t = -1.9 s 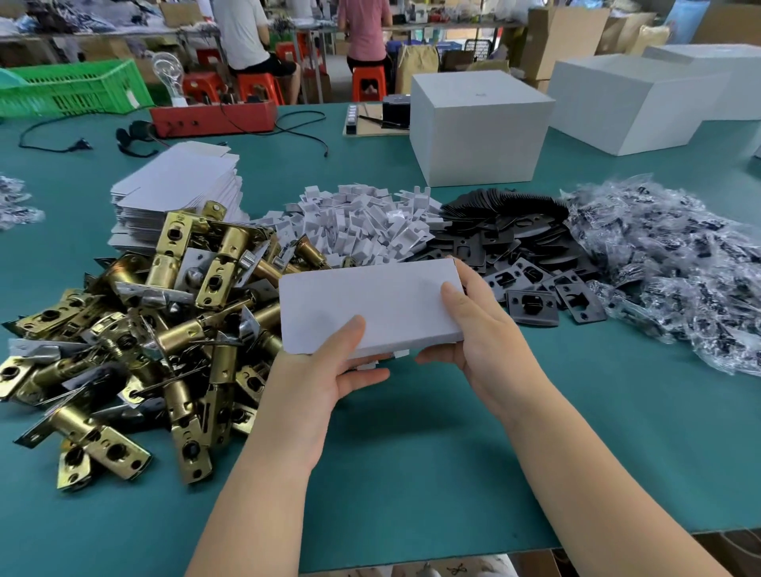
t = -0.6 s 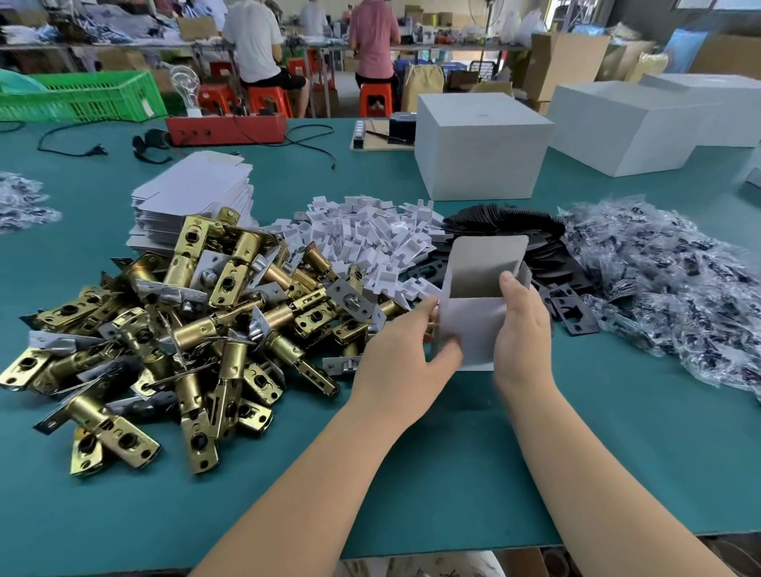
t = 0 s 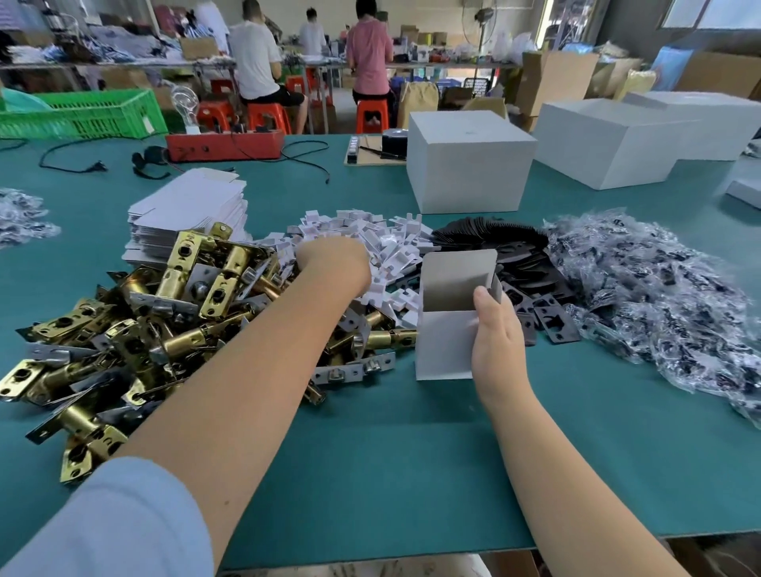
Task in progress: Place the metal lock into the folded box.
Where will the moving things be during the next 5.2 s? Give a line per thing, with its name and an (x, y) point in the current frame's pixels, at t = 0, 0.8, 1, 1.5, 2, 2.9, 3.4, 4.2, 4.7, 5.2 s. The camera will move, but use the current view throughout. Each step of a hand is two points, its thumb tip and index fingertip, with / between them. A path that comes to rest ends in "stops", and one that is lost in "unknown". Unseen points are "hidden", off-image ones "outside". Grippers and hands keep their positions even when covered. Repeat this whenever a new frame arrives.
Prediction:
brass door latch: hidden (333, 303) (341, 275) (499, 238) (445, 269) hidden hidden (438, 312) stops
left hand: (343, 271)/(341, 276) (348, 265)/(355, 260) (353, 230)/(363, 220) (481, 191)/(492, 181) (446, 223)/(457, 208) (451, 304)/(445, 259) (448, 340)/(438, 281) (444, 347)/(421, 298) stops
right hand: (472, 288)/(452, 281) (478, 286)/(453, 284) (488, 286)/(455, 287) (492, 286)/(466, 284) (487, 290)/(452, 291) (487, 288)/(448, 299) (484, 289)/(448, 285) (501, 305)/(494, 301) (503, 328)/(516, 310) (500, 320)/(500, 310)

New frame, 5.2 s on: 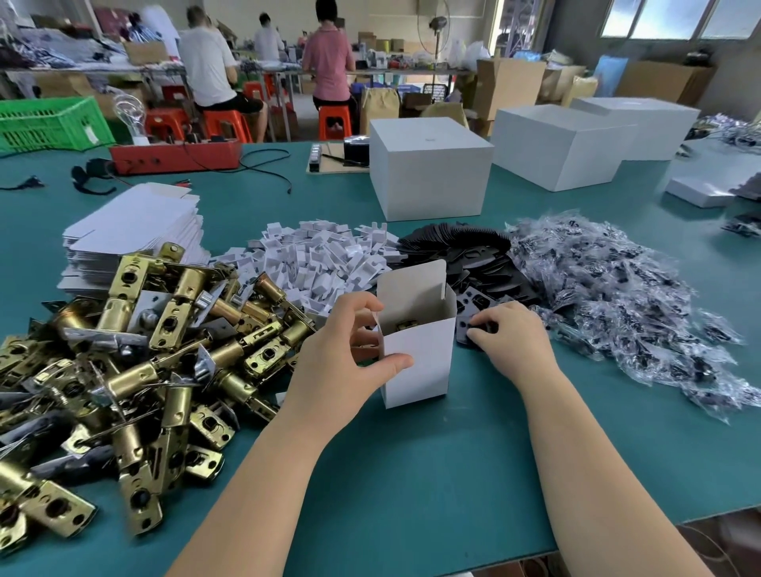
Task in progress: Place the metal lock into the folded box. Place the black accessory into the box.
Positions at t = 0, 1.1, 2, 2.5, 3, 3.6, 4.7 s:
black strike plate: (473, 306) (471, 312) (469, 231) (403, 298) hidden hidden hidden
left hand: (413, 360)/(389, 315) (412, 359)/(388, 314) (415, 357)/(386, 307) (410, 352)/(384, 299) (407, 348)/(384, 300) (414, 352)/(391, 302) (403, 342)/(394, 306)
right hand: (469, 326)/(469, 316) (475, 295)/(481, 305) (481, 244)/(478, 217) (413, 280)/(392, 279) (425, 306)/(404, 307) (448, 241)/(431, 237) (394, 230)/(395, 239)

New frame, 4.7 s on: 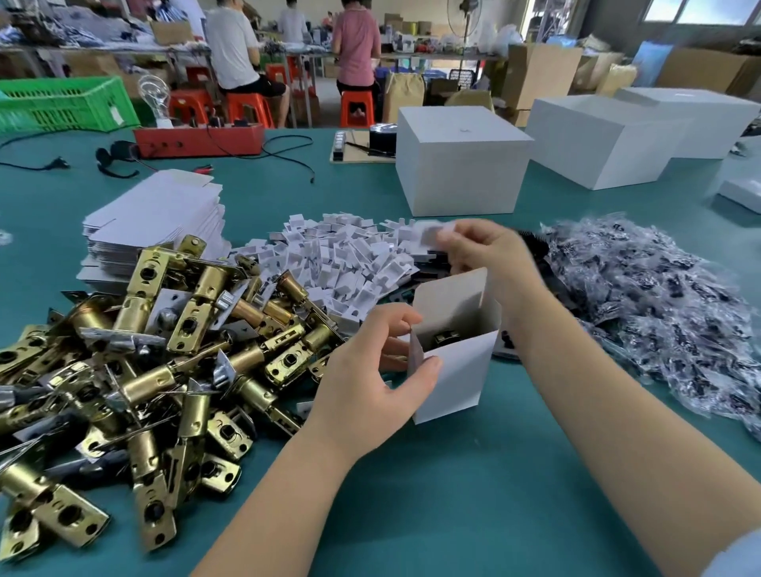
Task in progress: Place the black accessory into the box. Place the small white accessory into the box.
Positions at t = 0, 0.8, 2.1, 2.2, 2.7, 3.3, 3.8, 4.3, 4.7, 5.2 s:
small white cardboard box: (453, 355) (459, 365) (460, 367) (465, 370) (466, 369) (464, 367) (458, 356) (451, 350) stops
small white plastic piece: (433, 234) (452, 312) (444, 326) (444, 325) (462, 324) hidden hidden hidden hidden hidden
left hand: (438, 360)/(434, 323) (451, 369)/(439, 327) (460, 379)/(445, 324) (465, 381)/(452, 320) (464, 384)/(449, 327) (461, 384)/(455, 330) (434, 360)/(439, 313) (426, 354)/(423, 307) stops
right hand: (431, 233)/(432, 244) (487, 281)/(496, 302) (463, 300)/(477, 320) (462, 295)/(480, 310) (481, 309)/(510, 332) (499, 361)/(485, 370) (596, 316)/(632, 308) (606, 302)/(604, 306) (577, 317)/(591, 313) (597, 297)/(603, 293)

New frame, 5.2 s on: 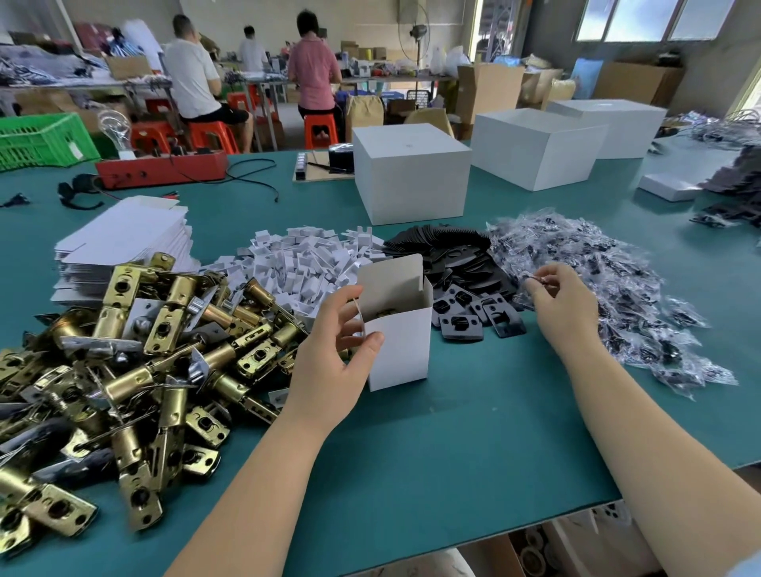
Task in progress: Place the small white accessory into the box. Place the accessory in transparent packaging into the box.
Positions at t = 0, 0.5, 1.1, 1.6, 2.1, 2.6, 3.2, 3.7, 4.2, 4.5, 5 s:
small white cardboard box: (396, 331) (395, 332) (397, 335) (396, 336) (393, 337) (396, 332) (394, 333) (397, 343) (393, 349) stops
small clear bag of screws: (534, 283) (518, 277) (391, 285) (396, 297) (395, 302) (395, 307) (396, 307) hidden hidden hidden hidden
left hand: (379, 333)/(369, 292) (378, 333)/(367, 291) (379, 332)/(368, 290) (380, 334)/(366, 289) (382, 335)/(369, 291) (382, 333)/(359, 290) (376, 325)/(381, 307) (377, 317)/(381, 298) (374, 308)/(386, 297) (378, 304)/(387, 289) (364, 302)/(391, 293)
right hand: (528, 278)/(532, 275) (521, 266)/(525, 260) (398, 283)/(406, 282) (417, 283)/(416, 284) (395, 291)/(429, 315) (457, 263)/(445, 256) (419, 285)/(396, 286) (416, 301)/(401, 278) (405, 316)/(400, 312) (401, 317)/(398, 295) (407, 307)/(398, 297)

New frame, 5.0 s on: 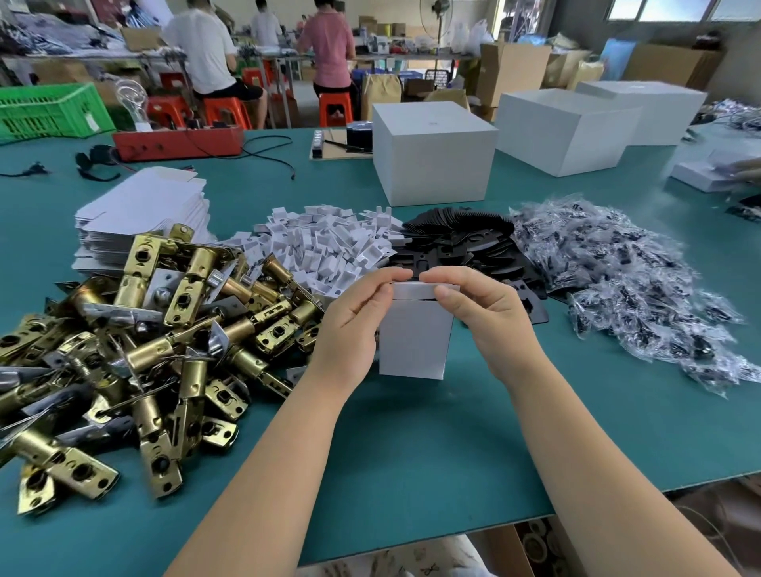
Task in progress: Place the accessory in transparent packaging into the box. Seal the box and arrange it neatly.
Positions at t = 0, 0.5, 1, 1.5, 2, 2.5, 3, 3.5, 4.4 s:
small white cardboard box: (415, 331) (412, 331) (412, 330) (409, 330) (407, 335) (405, 339) (420, 340) (397, 345) (448, 332)
left hand: (388, 282)/(416, 273) (386, 284)/(401, 269) (393, 285)/(413, 271) (389, 276)/(408, 265) (396, 298)/(404, 273) (393, 299)/(408, 277) (415, 344)/(437, 288) (434, 339)/(427, 300) (405, 319)/(418, 322)
right hand: (432, 289)/(423, 278) (427, 289)/(422, 276) (429, 288)/(421, 273) (424, 284)/(423, 272) (417, 311)/(431, 278) (423, 318)/(421, 287) (412, 369)/(422, 309) (412, 369)/(415, 355) (480, 316)/(475, 325)

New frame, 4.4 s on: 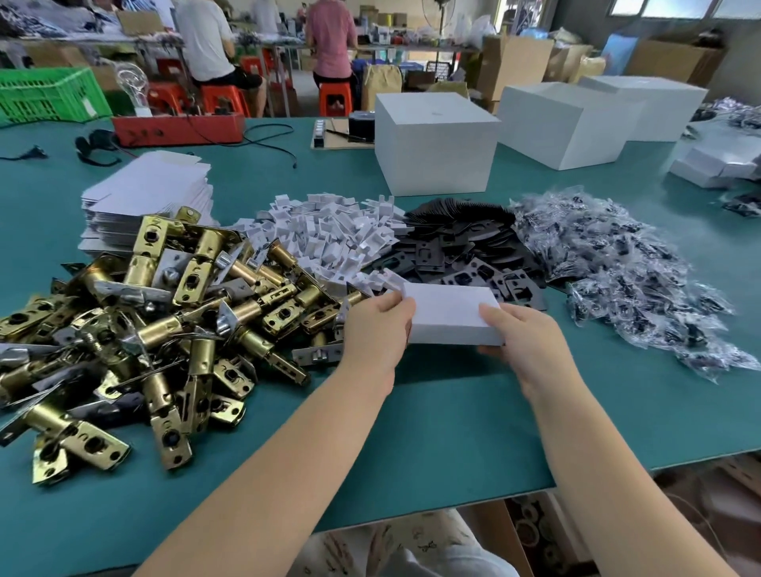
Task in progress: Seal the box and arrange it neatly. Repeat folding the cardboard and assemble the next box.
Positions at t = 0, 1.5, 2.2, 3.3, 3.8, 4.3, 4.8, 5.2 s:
small white cardboard box: (452, 313) (485, 316) (498, 310) stops
flat white cardboard box blank: (146, 183) (146, 183) (146, 183) (146, 183) (196, 159) (182, 160) (281, 87) (398, 273)
left hand: (408, 304)/(421, 306) (466, 334)/(440, 335) (377, 221)/(368, 211) (185, 185)/(159, 183) (160, 167)/(164, 159) (139, 179)/(154, 170) (259, 126)/(252, 109) (359, 272)/(346, 250)
right hand: (481, 302)/(476, 310) (508, 340)/(504, 300) (403, 313)/(402, 302) (365, 301)/(357, 297) (365, 301)/(357, 297) (363, 306)/(357, 301) (376, 283)/(369, 274) (428, 266)/(406, 268)

